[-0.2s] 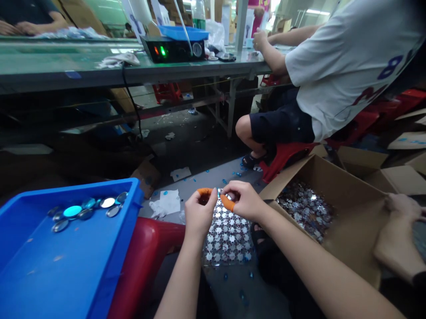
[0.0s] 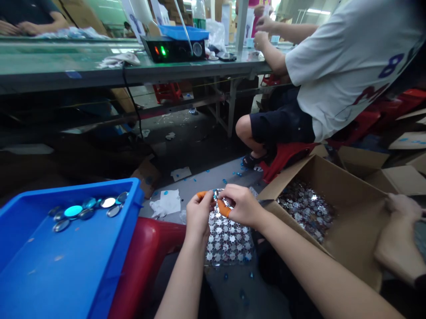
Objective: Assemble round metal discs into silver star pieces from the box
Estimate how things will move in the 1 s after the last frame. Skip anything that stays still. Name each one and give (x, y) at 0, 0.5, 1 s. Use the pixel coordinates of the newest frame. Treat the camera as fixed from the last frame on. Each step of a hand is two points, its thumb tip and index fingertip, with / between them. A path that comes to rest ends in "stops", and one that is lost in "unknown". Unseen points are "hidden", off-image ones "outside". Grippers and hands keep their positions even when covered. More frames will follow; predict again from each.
round metal disc: (217, 195) (222, 186) (223, 186)
left hand: (214, 190)/(211, 195) (214, 191)/(209, 178) (217, 191)/(215, 191)
right hand: (222, 204)/(219, 205) (231, 185)/(234, 188) (230, 184)/(232, 185)

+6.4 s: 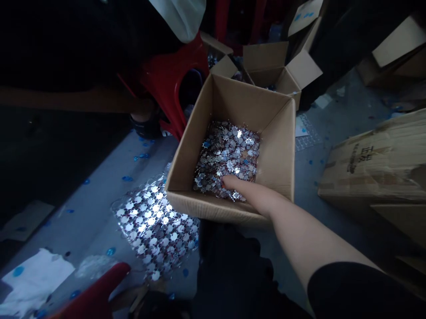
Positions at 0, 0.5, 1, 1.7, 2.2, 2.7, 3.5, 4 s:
silver star piece: hidden (220, 179) (102, 187) hidden hidden hidden hidden hidden

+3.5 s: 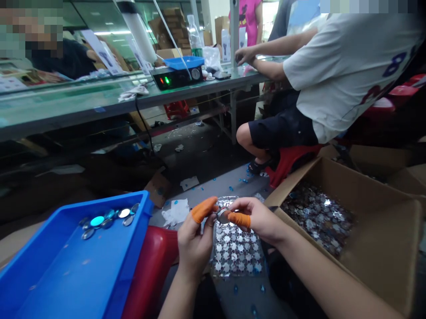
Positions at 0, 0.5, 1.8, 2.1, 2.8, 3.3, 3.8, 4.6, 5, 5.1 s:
round metal disc: (223, 216) (225, 226) (223, 207) (225, 208) (231, 208) (229, 207) (230, 207) (237, 213) stops
silver star piece: (220, 214) (221, 221) (220, 208) (221, 209) (223, 209) (221, 210) (223, 209) (229, 216) stops
left hand: (213, 216)/(212, 203) (219, 220)/(221, 214) (218, 214)/(215, 200) (220, 216)/(215, 199) (222, 220)/(220, 202) (219, 217)/(215, 201) (224, 218)/(220, 201) (227, 224)/(230, 207) stops
right hand: (228, 219)/(228, 214) (231, 227)/(231, 221) (224, 219)/(222, 203) (226, 218)/(223, 201) (229, 219)/(225, 204) (229, 217)/(226, 204) (227, 217)/(226, 205) (233, 220)/(230, 209) stops

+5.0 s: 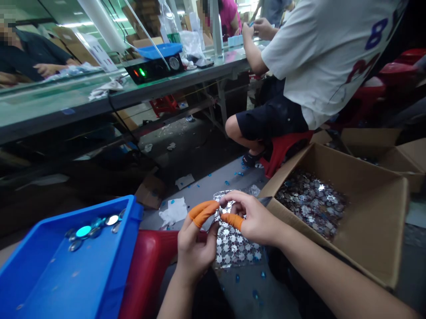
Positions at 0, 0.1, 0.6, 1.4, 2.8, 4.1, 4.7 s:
round metal disc: (220, 213) (220, 213) (220, 212) (217, 207) outside stops
silver star piece: (218, 214) (218, 214) (219, 214) (215, 213) hidden (207, 208) (204, 207)
left hand: (215, 222)/(215, 206) (215, 222)/(216, 206) (216, 222)/(220, 207) (215, 219)/(211, 205) (180, 232)/(192, 209) (205, 213)/(208, 198) (206, 207)/(208, 200)
right hand: (221, 217)/(219, 207) (221, 217)/(219, 207) (219, 219)/(220, 206) (222, 210)/(219, 205) outside/(35, 306) (214, 216)/(208, 208) (213, 212)/(205, 210)

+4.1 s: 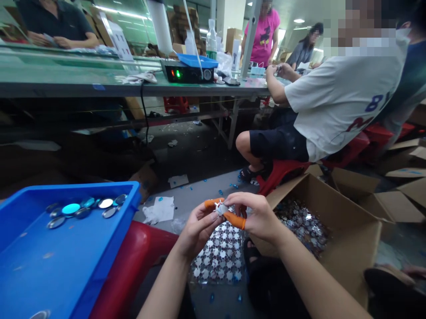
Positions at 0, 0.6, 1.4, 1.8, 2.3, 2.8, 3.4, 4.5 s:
silver star piece: (220, 209) (217, 208) (209, 207) (209, 205) (216, 208) (220, 207) (220, 206) (216, 206)
left hand: (217, 213)/(220, 200) (219, 209)/(219, 203) (211, 206)/(207, 205) (211, 207)/(207, 205) (217, 215)/(212, 200) (220, 215)/(216, 201) (220, 215)/(217, 201) (215, 210)/(211, 199)
right hand: (228, 218)/(225, 209) (226, 215)/(220, 210) (217, 213)/(214, 213) (217, 212)/(215, 211) (223, 212)/(221, 199) (228, 213)/(225, 205) (226, 215)/(221, 206) (223, 215)/(217, 210)

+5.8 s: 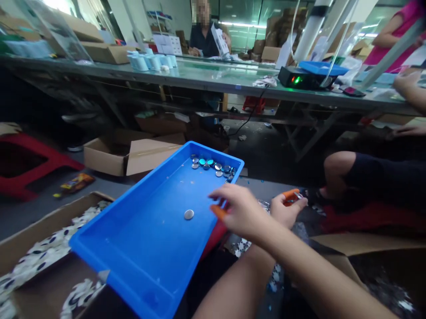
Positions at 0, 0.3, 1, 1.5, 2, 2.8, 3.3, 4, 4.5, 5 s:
round metal disc: (189, 214) (189, 212) (190, 206) (186, 209) (262, 174) (316, 207) (316, 206) (314, 210) (303, 192) (310, 197)
silver star piece: (298, 196) (304, 201) (308, 198) (307, 197) (311, 201) (318, 207) (318, 206) (317, 211) (309, 194) (317, 199)
left hand: (308, 199)/(299, 191) (315, 206)/(305, 197) (320, 203)/(309, 194) (321, 204)/(311, 194) unknown
right hand: (218, 209)/(212, 199) (187, 222)/(184, 216) (196, 218)/(194, 212) (188, 212)/(188, 210) (263, 190)/(260, 174) (332, 215)/(322, 204) (332, 215)/(321, 203) (323, 216)/(316, 209) (334, 197)/(319, 201) (333, 199)/(318, 199)

